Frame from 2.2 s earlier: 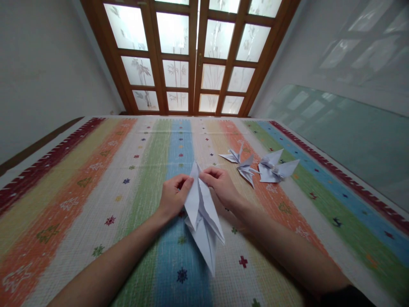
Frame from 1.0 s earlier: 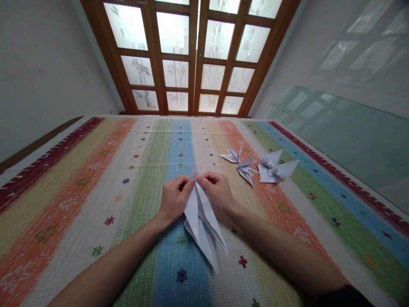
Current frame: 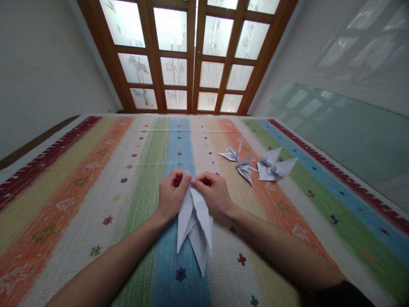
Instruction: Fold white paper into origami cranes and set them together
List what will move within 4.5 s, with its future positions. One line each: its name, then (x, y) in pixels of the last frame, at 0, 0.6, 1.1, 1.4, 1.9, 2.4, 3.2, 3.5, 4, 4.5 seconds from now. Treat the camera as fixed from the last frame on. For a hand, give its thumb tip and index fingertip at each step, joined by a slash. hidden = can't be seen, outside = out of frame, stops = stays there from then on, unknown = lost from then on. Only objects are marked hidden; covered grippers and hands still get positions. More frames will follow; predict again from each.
partly folded white origami paper: (195, 217) (188, 215) (184, 209) (190, 196) (190, 201) (190, 202) (192, 198) (191, 201) stops
left hand: (190, 177)/(189, 180) (183, 174)/(183, 179) (181, 173)/(181, 178) (190, 187)/(189, 183) (184, 197)/(191, 194) (182, 209)/(190, 194) (195, 227)/(189, 190) (195, 239)/(189, 190) (179, 206)/(186, 190) (183, 200)/(185, 197)
right hand: (192, 181)/(193, 185) (188, 190)/(193, 194) (187, 191)/(192, 196) (197, 185)/(198, 190) (199, 197)/(198, 201) (199, 203)/(197, 202) (199, 229)/(189, 224) (207, 203)/(197, 197) (202, 199)/(196, 198) (203, 202)/(197, 194)

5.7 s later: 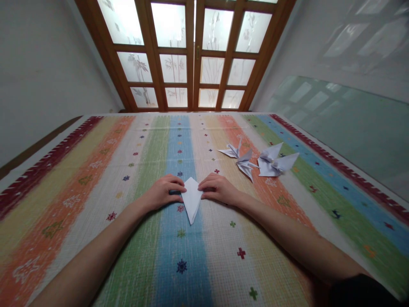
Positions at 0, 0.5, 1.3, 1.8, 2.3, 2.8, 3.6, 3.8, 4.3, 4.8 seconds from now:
left hand: (186, 199)/(187, 194) (184, 191)/(185, 192) (182, 186)/(179, 190) (181, 184)/(178, 187) (181, 190)/(181, 192) (182, 186)/(180, 190) (183, 193)/(181, 196) (183, 194)/(182, 196) (183, 186)/(178, 191) (183, 187)/(178, 189)
right hand: (200, 198)/(198, 193) (199, 197)/(198, 193) (199, 187)/(200, 190) (198, 182)/(201, 184) (198, 193)/(198, 195) (200, 188)/(203, 192) (198, 193)/(200, 195) (198, 194)/(200, 197) (197, 186)/(201, 191) (196, 188)/(204, 192)

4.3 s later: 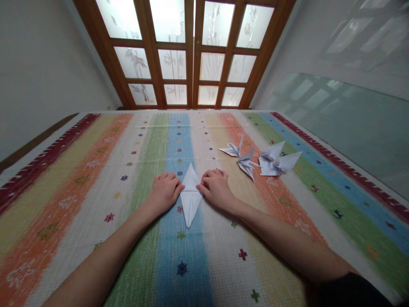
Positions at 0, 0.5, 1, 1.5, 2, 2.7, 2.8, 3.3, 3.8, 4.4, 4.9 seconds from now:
partly folded white origami paper: (190, 195) (190, 195) (191, 195) (191, 196) (191, 195) (190, 190) stops
left hand: (183, 185)/(178, 191) (183, 186)/(178, 189) (184, 187)/(188, 180) (186, 189)/(193, 181) (189, 187)/(192, 175) (192, 188)/(186, 160) (191, 182)/(187, 161) (184, 190)/(194, 190) (185, 189)/(185, 179) (183, 187)/(182, 189) (181, 186)/(184, 188)
right hand: (197, 185)/(202, 190) (197, 187)/(204, 191) (200, 193)/(201, 188) (194, 237)/(191, 203) (197, 223)/(194, 209) (200, 190)/(195, 177) (200, 185)/(195, 174) (208, 188)/(206, 192) (198, 188)/(197, 179) (201, 187)/(198, 181) (199, 191)/(199, 193)

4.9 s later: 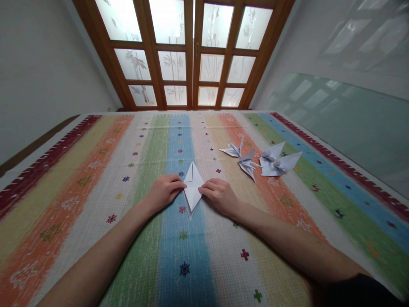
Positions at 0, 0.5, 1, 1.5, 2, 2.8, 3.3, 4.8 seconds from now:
left hand: (182, 187)/(186, 189) (182, 189)/(182, 190) (202, 213)/(200, 189) (196, 221)/(193, 193) (193, 215)/(191, 198) (187, 212)/(188, 196) (185, 208)/(185, 188) (193, 195)/(196, 196)
right hand: (200, 192)/(200, 194) (201, 195)/(201, 196) (203, 198)/(199, 196) (211, 196)/(203, 190) (205, 199)/(201, 196) (199, 176)/(194, 166) (196, 184)/(194, 166) (203, 201)/(200, 193)

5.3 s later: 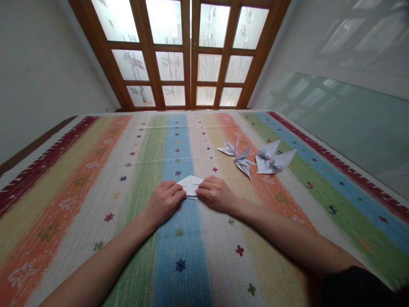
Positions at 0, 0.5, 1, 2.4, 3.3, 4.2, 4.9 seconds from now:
left hand: (187, 194)/(184, 196) (184, 189)/(181, 193) (184, 192)/(182, 196) (176, 196)/(176, 183) (191, 224)/(180, 195) (192, 223)/(183, 194) (198, 220)/(188, 199)
right hand: (197, 194)/(198, 197) (194, 188)/(196, 190) (190, 194)/(193, 196) (188, 188)/(192, 191) (187, 188)/(193, 191) (193, 191)/(202, 191) (195, 193)/(198, 191)

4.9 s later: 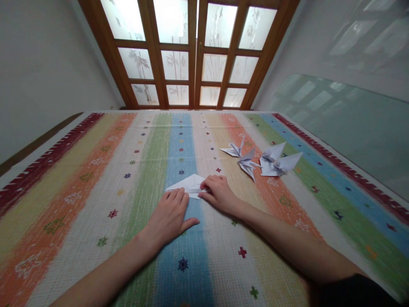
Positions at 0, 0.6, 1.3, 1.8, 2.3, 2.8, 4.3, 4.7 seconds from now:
left hand: (201, 220)/(191, 198) (189, 187)/(185, 192) (187, 187)/(182, 189) (199, 213)/(195, 189) (200, 221)/(190, 190) (195, 219)/(188, 190) (173, 187)/(169, 190) (203, 226)/(199, 194)
right hand: (198, 193)/(201, 191) (199, 188)/(203, 190) (199, 185)/(204, 188) (199, 185)/(203, 188) (205, 186)/(210, 189) (209, 189)/(207, 187) (197, 187)/(201, 189) (197, 186)/(202, 188)

